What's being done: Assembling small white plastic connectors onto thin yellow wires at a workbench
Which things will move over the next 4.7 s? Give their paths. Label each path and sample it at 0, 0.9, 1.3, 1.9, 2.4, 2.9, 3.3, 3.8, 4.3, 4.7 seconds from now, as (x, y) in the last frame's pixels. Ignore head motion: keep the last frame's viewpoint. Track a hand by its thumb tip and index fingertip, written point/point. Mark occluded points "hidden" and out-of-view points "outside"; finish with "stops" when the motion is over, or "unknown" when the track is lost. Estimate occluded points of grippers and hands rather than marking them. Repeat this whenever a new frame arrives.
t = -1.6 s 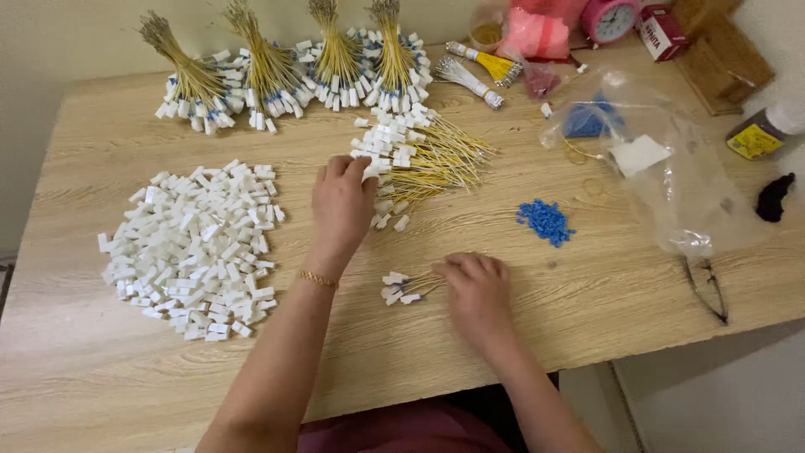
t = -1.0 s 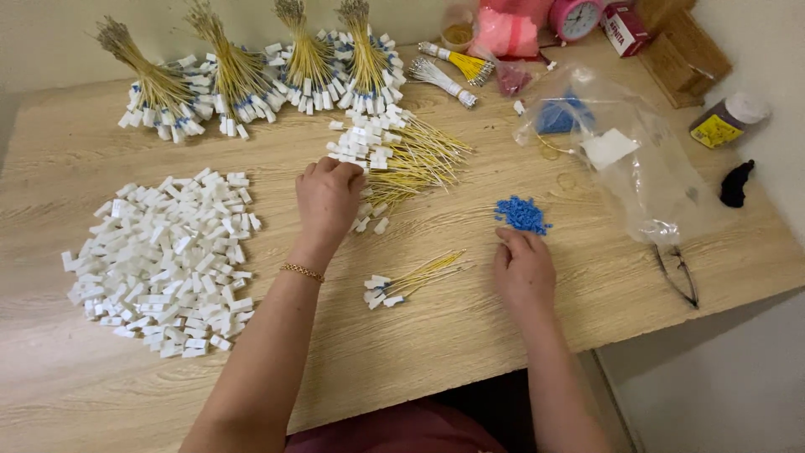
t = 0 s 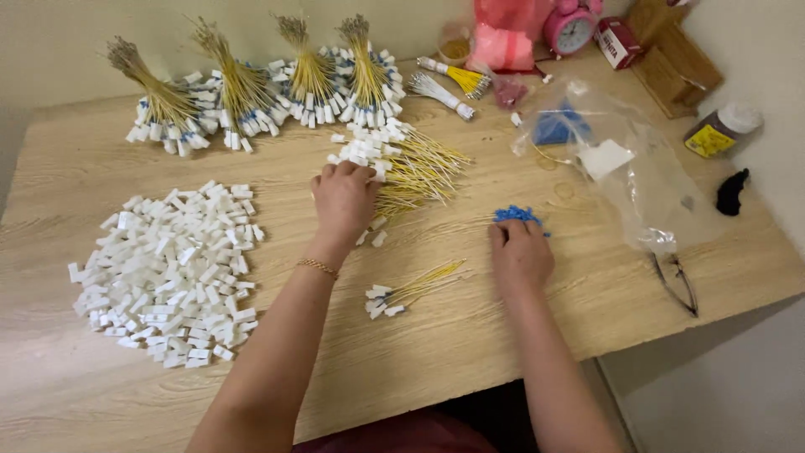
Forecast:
wire lead with white connector: hidden hidden (383, 197) (422, 237) (424, 237) (423, 236) (422, 242) (404, 229) (405, 250) (407, 254)
small blue plastic clip: hidden (460, 231) (459, 234) (423, 247) (421, 248) (421, 247) (416, 250) hidden hidden hidden
left hand: (376, 186)/(373, 176) (383, 185)/(383, 181) (382, 189)/(383, 179) (413, 259)/(409, 244) (415, 262)/(411, 252) (413, 256)/(409, 247) (416, 259)/(411, 248) (389, 243)/(388, 236) (397, 245)/(396, 242) (391, 158)/(396, 148)
right hand: (495, 229)/(503, 228) (462, 237)/(459, 230) (464, 234)/(459, 228) (428, 251)/(428, 243) (420, 252)/(420, 244) (423, 254)/(420, 240) (426, 257)/(419, 245) (504, 236)/(512, 231) (505, 234)/(511, 234) (493, 240)/(496, 242)

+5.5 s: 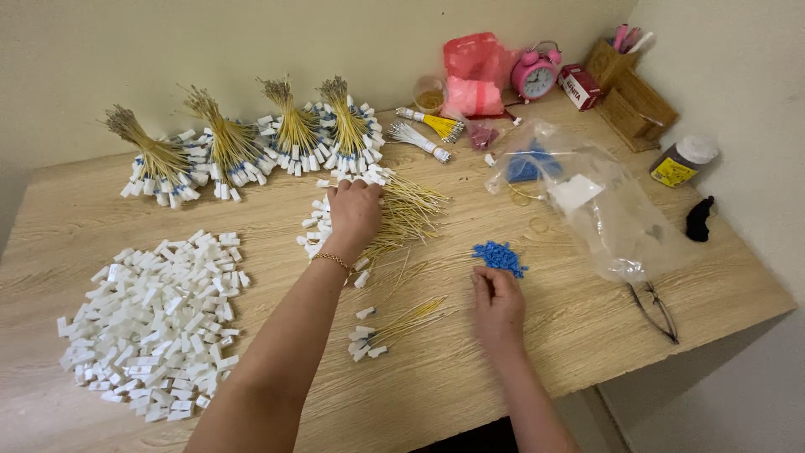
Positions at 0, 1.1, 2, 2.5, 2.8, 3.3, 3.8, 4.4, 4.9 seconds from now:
wire lead with white connector: hidden (423, 269) (427, 272) (421, 273) (417, 273) (419, 280) (417, 277) (394, 296) (388, 298)
left hand: (377, 206)/(379, 199) (394, 306)/(396, 289) (402, 308)/(402, 289) (396, 307)/(396, 290) (393, 304)/(395, 286) (398, 308)/(400, 292) (399, 302)/(402, 287) (383, 323)/(385, 314) (359, 216)/(362, 210)
right hand: (478, 274)/(477, 272) (399, 298)/(400, 290) (413, 295)/(413, 287) (402, 304)/(401, 285) (402, 303)/(396, 283) (408, 307)/(401, 290) (404, 315)/(396, 290) (491, 276)/(499, 273) (485, 278)/(498, 277)

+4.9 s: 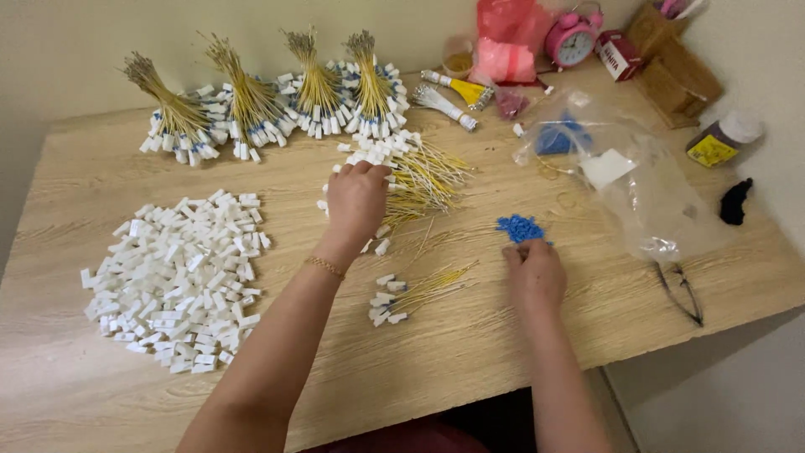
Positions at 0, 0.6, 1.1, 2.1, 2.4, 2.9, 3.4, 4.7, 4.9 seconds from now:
wire lead with white connector: hidden hidden (392, 214) (456, 247) (453, 247) (433, 252) (419, 257) hidden hidden
small blue plastic clip: hidden hidden hidden (430, 262) (430, 260) (433, 262) (410, 272) hidden hidden
left hand: (384, 181)/(388, 175) (388, 193)/(391, 189) (382, 212)/(381, 206) (421, 275)/(418, 254) (427, 274)/(423, 254) (427, 272)/(425, 254) (409, 280)/(410, 266) (422, 134)/(428, 133) (413, 142)/(409, 145)
right hand: (508, 251)/(522, 251) (517, 252)/(522, 256) (487, 258)/(485, 253) (432, 268)/(431, 260) (432, 266)/(429, 258) (436, 270)/(435, 252) (489, 247)/(491, 239) (498, 231)/(504, 232) (498, 229)/(504, 230)

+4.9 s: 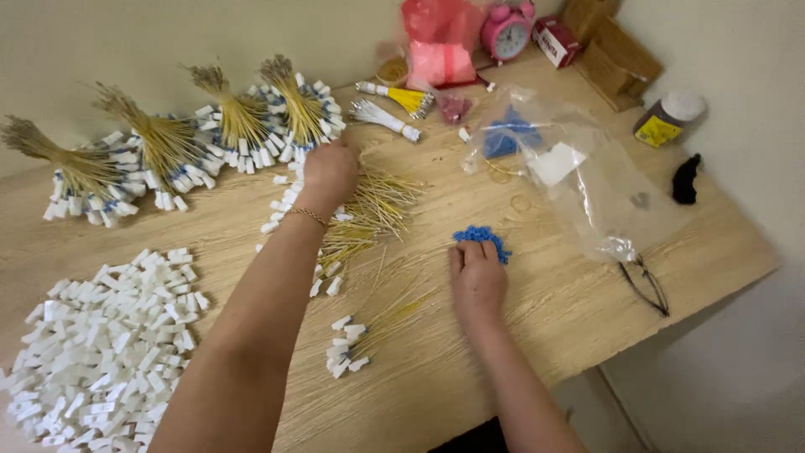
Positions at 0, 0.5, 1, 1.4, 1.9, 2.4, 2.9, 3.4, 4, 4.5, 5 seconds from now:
wire lead with white connector: hidden hidden (337, 179) (359, 285) (371, 299) (369, 301) (370, 313) hidden hidden hidden hidden
wire lead with white connector: hidden hidden hidden hidden hidden hidden hidden hidden hidden (348, 175) (330, 247)
small blue plastic clip: hidden (442, 267) (424, 276) (406, 285) (377, 299) (374, 300) (373, 312) hidden hidden hidden hidden
left hand: (353, 165)/(350, 168) (352, 168)/(349, 169) (331, 186)/(331, 173) (338, 269)/(342, 255) (373, 307)/(368, 282) (363, 306)/(359, 284) (370, 320)/(371, 304) (309, 232)/(313, 224) (360, 160)/(365, 162) (336, 154)/(338, 154) (290, 261)/(295, 244)
right hand: (453, 250)/(459, 250) (451, 264)/(447, 258) (434, 269)/(449, 268) (436, 268)/(440, 270) (379, 295)/(377, 290) (375, 314)/(370, 300) (392, 324)/(382, 308) (486, 292)/(486, 275) (486, 286)/(485, 273) (489, 285)/(493, 265) (492, 286)/(492, 276)

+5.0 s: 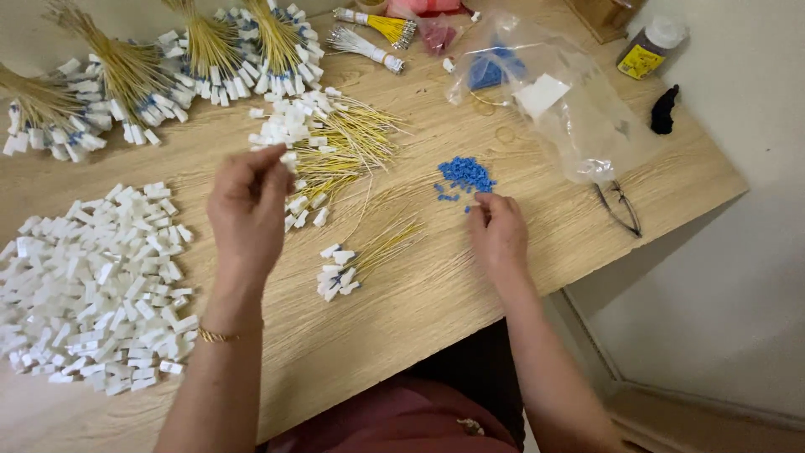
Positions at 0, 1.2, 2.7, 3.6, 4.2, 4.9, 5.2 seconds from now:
wire lead with white connector: (317, 154) (379, 214) (365, 226) (348, 226) hidden hidden hidden
small blue plastic clip: (468, 209) (369, 223) (368, 230) hidden hidden hidden hidden
left hand: (277, 168)/(281, 150) (366, 244)/(355, 223) (364, 243)/(353, 223) (332, 230)/(335, 226) (317, 115)/(320, 99) (333, 122)/(332, 118) (338, 131)/(338, 126)
right hand: (477, 210)/(478, 200) (368, 227)/(372, 217) (374, 236)/(366, 222) (453, 198)/(461, 194) (459, 205)/(461, 200) (464, 201)/(466, 201) (466, 201)/(468, 197)

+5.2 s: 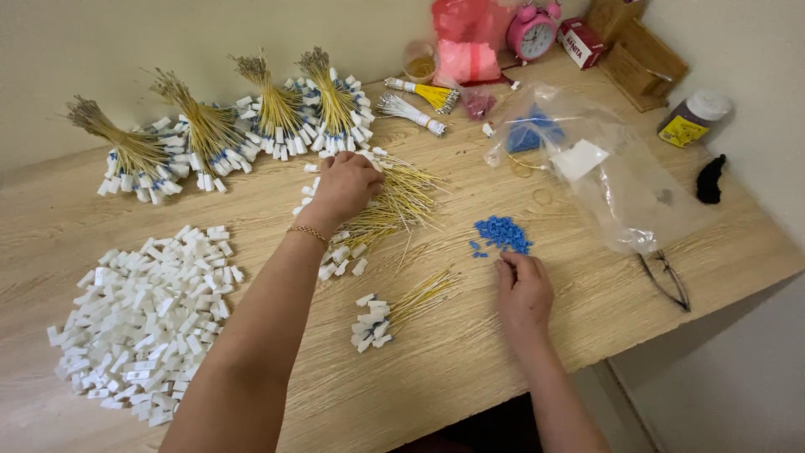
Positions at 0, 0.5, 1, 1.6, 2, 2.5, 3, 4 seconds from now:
wire lead with white connector: hidden (386, 189) (397, 260) (419, 266) (414, 279) (405, 281) (410, 273) hidden
small blue plastic clip: hidden (505, 253) (395, 273) (410, 294) (406, 299) (394, 297) (392, 293) hidden
left hand: (382, 187)/(382, 183) (375, 181)/(375, 174) (376, 282)/(373, 267) (404, 304)/(393, 279) (402, 315)/(391, 292) (393, 313)/(380, 284) (393, 302)/(382, 277) (390, 184)/(401, 170)
right hand: (502, 262)/(504, 258) (508, 266)/(509, 258) (395, 280)/(395, 270) (414, 295)/(418, 286) (409, 297)/(407, 293) (400, 303)/(394, 294) (402, 300)/(392, 289) (473, 256)/(476, 256)

